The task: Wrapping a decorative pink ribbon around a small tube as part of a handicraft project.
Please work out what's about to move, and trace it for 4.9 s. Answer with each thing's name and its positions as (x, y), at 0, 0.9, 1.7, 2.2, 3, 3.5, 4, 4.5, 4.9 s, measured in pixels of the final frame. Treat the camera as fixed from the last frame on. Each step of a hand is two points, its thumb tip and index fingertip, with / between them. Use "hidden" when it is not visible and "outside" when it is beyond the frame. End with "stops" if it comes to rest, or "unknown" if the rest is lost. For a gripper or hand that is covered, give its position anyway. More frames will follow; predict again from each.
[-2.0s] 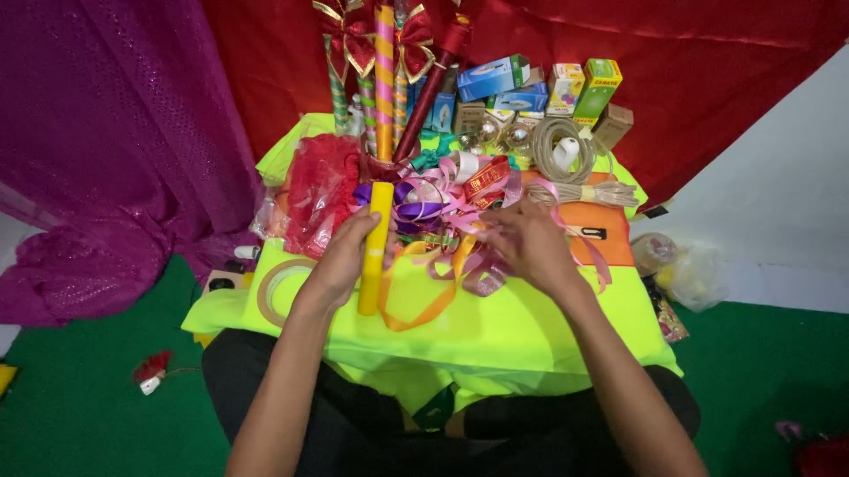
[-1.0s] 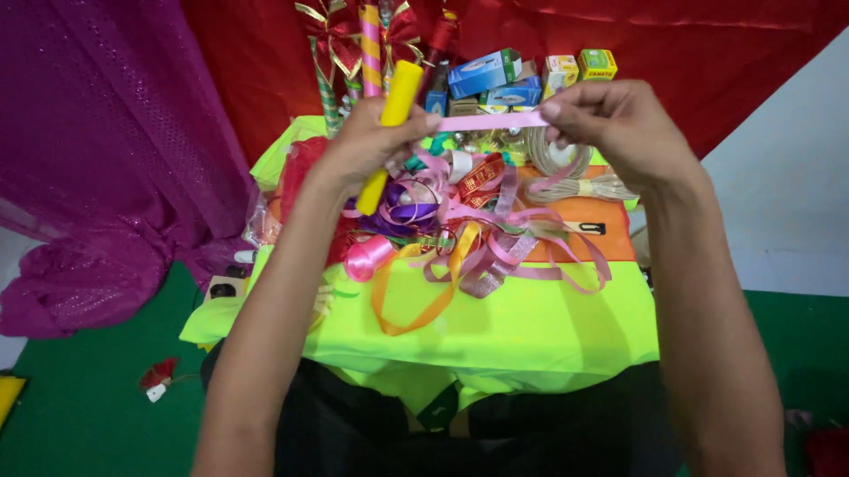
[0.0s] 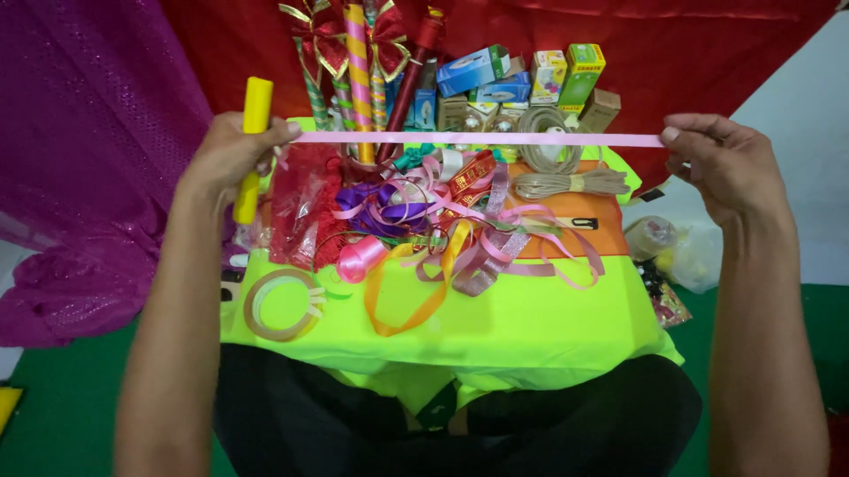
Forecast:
yellow tube: (252, 150) (297, 125) (316, 133) (331, 141) (347, 136) (367, 145) (409, 151) (284, 99) (224, 125)
long narrow pink ribbon: (478, 138) (415, 179) (421, 169) (425, 173) (419, 182) (449, 208) stops
wider pink satin ribbon: (486, 258) (486, 258) (486, 258) (486, 258) (430, 264) (465, 197) (467, 137) (457, 108) (447, 176)
left hand: (294, 134)/(284, 136) (343, 116)/(341, 102) (362, 125)/(357, 113) (375, 134)/(373, 123) (389, 125)/(387, 114) (397, 159)/(395, 145) (450, 128)/(454, 142) (322, 73)/(314, 74) (272, 111)/(260, 105)
right hand: (672, 133)/(673, 126) (504, 242)/(507, 242) (583, 94)/(595, 53) (537, 135)/(521, 103) (418, 284)/(422, 270) (480, 208)/(472, 186) (478, 138)/(472, 145) (571, 133)/(566, 134) (643, 253)/(638, 247)

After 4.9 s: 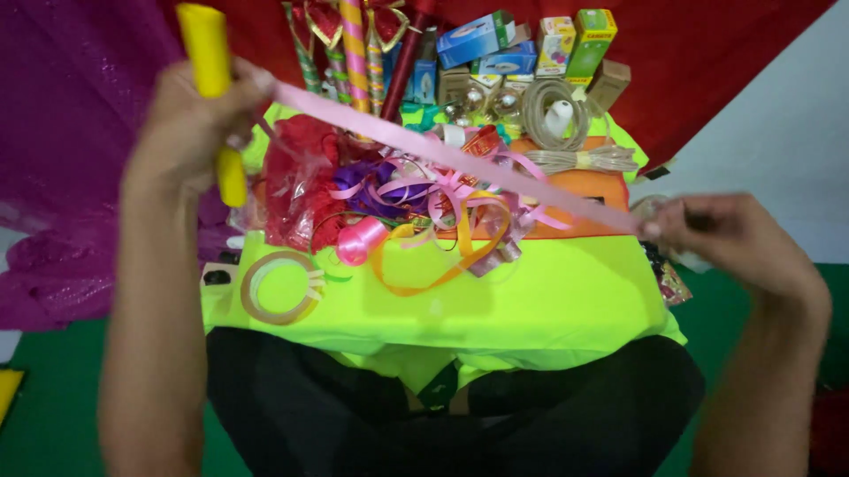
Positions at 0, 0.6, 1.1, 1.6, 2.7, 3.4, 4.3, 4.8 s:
yellow tube: (218, 103) (381, 226) (376, 230) (372, 234) (416, 275) (414, 284) (410, 294) (427, 351)
wider pink satin ribbon: (451, 156) (482, 263) (487, 270) (476, 287) (493, 313) (495, 313) (475, 312) (531, 264)
left hand: (267, 88)/(255, 82) (431, 226)/(430, 221) (424, 253)/(423, 236) (421, 256)/(420, 245) (443, 278)/(448, 277) (447, 272)/(443, 281) (444, 280)/(434, 295) (471, 337)/(467, 344)
right hand: (652, 237)/(646, 230) (501, 231)/(501, 229) (501, 271)/(489, 223) (467, 284)/(456, 259) (462, 261)/(467, 246) (470, 269)/(473, 256) (462, 275)/(463, 269) (309, 283)/(306, 283)

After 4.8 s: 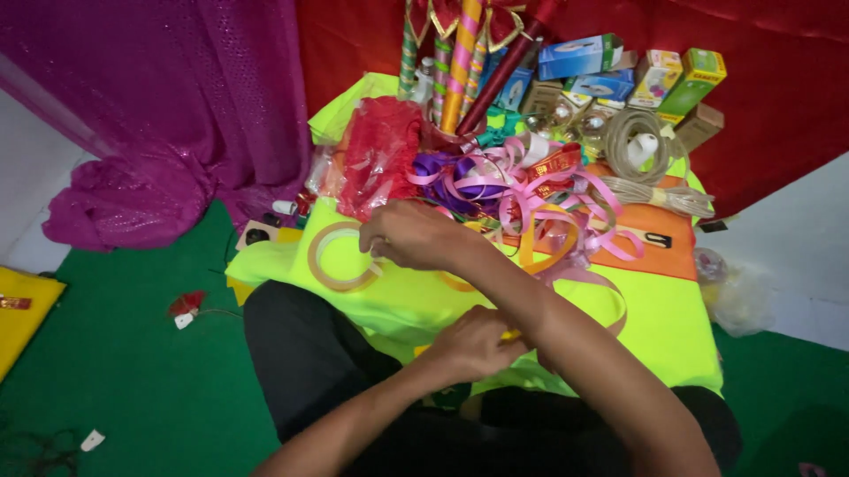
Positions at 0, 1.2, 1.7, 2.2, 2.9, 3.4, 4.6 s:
yellow tube: (475, 343) (469, 294) (452, 277) (458, 277) (457, 276) (458, 277) (469, 274)
wider pink satin ribbon: (604, 282) (604, 288) (561, 313) (568, 317) stops
small piece of masking tape: (373, 249) (381, 217) (529, 254) (537, 255) (532, 250) (532, 252) (544, 255)
left hand: (525, 340)/(515, 346) (513, 292)/(502, 304) (509, 266)/(493, 270) (524, 267)/(502, 270) (528, 266)/(505, 268) (530, 261)/(504, 269) (534, 271)/(518, 267)
right hand: (374, 252)/(370, 252) (385, 219)/(381, 213) (535, 266)/(529, 259) (535, 268)/(530, 255) (532, 261)/(531, 252) (533, 259)/(530, 250) (560, 247)/(552, 233)

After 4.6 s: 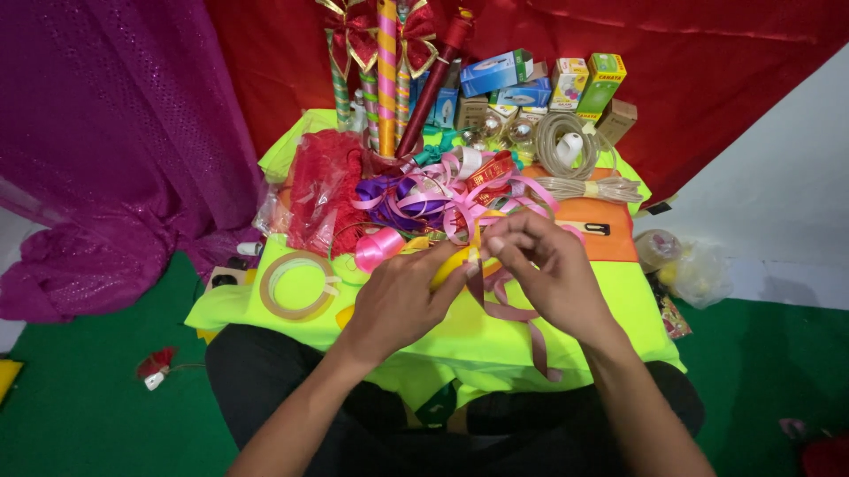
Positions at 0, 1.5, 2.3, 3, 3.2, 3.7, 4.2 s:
wider pink satin ribbon: (508, 311) (502, 312) (501, 309) (502, 306) (496, 297) (558, 298) hidden
left hand: (468, 271)/(458, 270) (473, 276)/(458, 271) (474, 274)/(458, 269) (479, 273)/(464, 264) (480, 274)/(466, 263) (483, 273)/(471, 254) (488, 274)/(477, 248)
right hand: (491, 246)/(483, 234) (485, 259)/(476, 244) (492, 268)/(483, 268) (484, 270)/(483, 270) (483, 265)/(485, 267) (482, 255)/(487, 273) (483, 264)/(485, 272)

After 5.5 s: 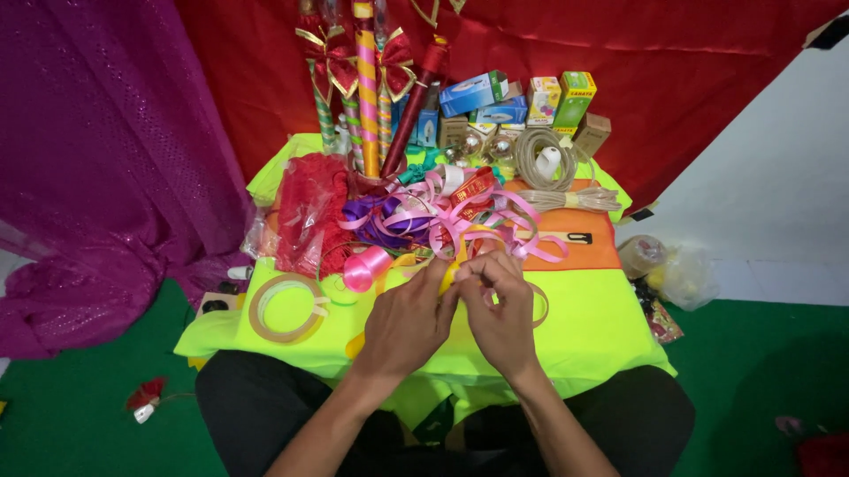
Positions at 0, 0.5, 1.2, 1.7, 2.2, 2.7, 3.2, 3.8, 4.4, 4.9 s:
yellow tube: (407, 307) (409, 309) (410, 310) (408, 309) (409, 309) (410, 311) (413, 309) (417, 303) (426, 297) (429, 328)
wider pink satin ribbon: (544, 305) (544, 307) (545, 312) (545, 310) (544, 311) (545, 310) (545, 309) (520, 312) (494, 315) (481, 304)
left hand: (456, 286)/(447, 270) (458, 289)/(448, 269) (455, 289)/(447, 268) (455, 285)/(446, 270) (456, 285)/(448, 273) (457, 289)/(450, 273) (463, 288)/(457, 272) (459, 276)/(455, 262) (455, 275)/(467, 287) (443, 265)/(468, 295)
right hand: (454, 272)/(453, 286) (453, 273)/(459, 289) (451, 261)/(459, 284) (451, 269)/(454, 285) (454, 271)/(456, 281) (453, 264)/(460, 284) (462, 271)/(464, 286) (479, 266)/(472, 249) (466, 281)/(473, 264) (454, 289)/(452, 263)

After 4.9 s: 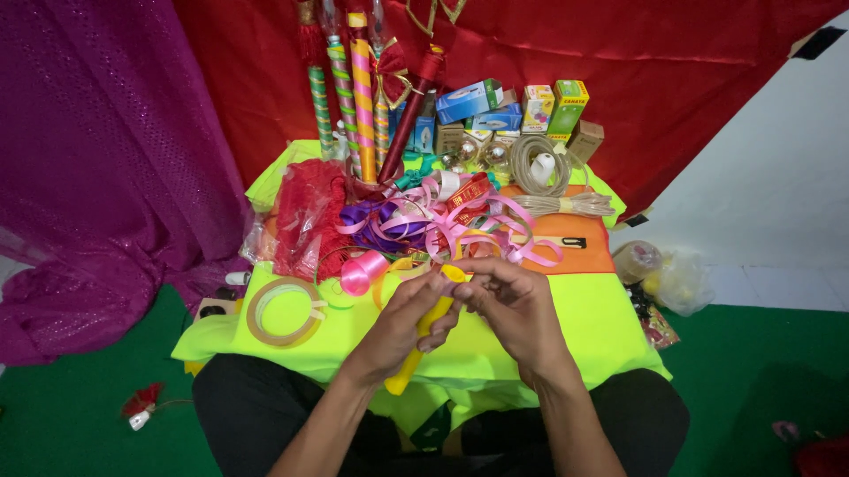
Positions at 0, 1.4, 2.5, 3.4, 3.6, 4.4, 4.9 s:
yellow tube: (424, 329) (433, 339) (431, 340) (428, 346) (429, 350) (426, 357) (424, 362)
wider pink satin ribbon: (475, 305) (449, 335) (450, 338) (461, 354) (463, 355) (458, 356) (450, 354)
left hand: (437, 266)/(463, 296) (418, 290)/(444, 333) (407, 305)/(439, 289) (406, 308)/(430, 286) (406, 310)/(435, 293) (405, 303)/(446, 324) (400, 309)/(441, 333)
right hand: (449, 290)/(447, 264) (444, 343)/(448, 306) (446, 338)/(442, 305) (447, 327)/(451, 327) (447, 327)/(449, 327) (443, 331)/(432, 312) (438, 335)/(443, 335)

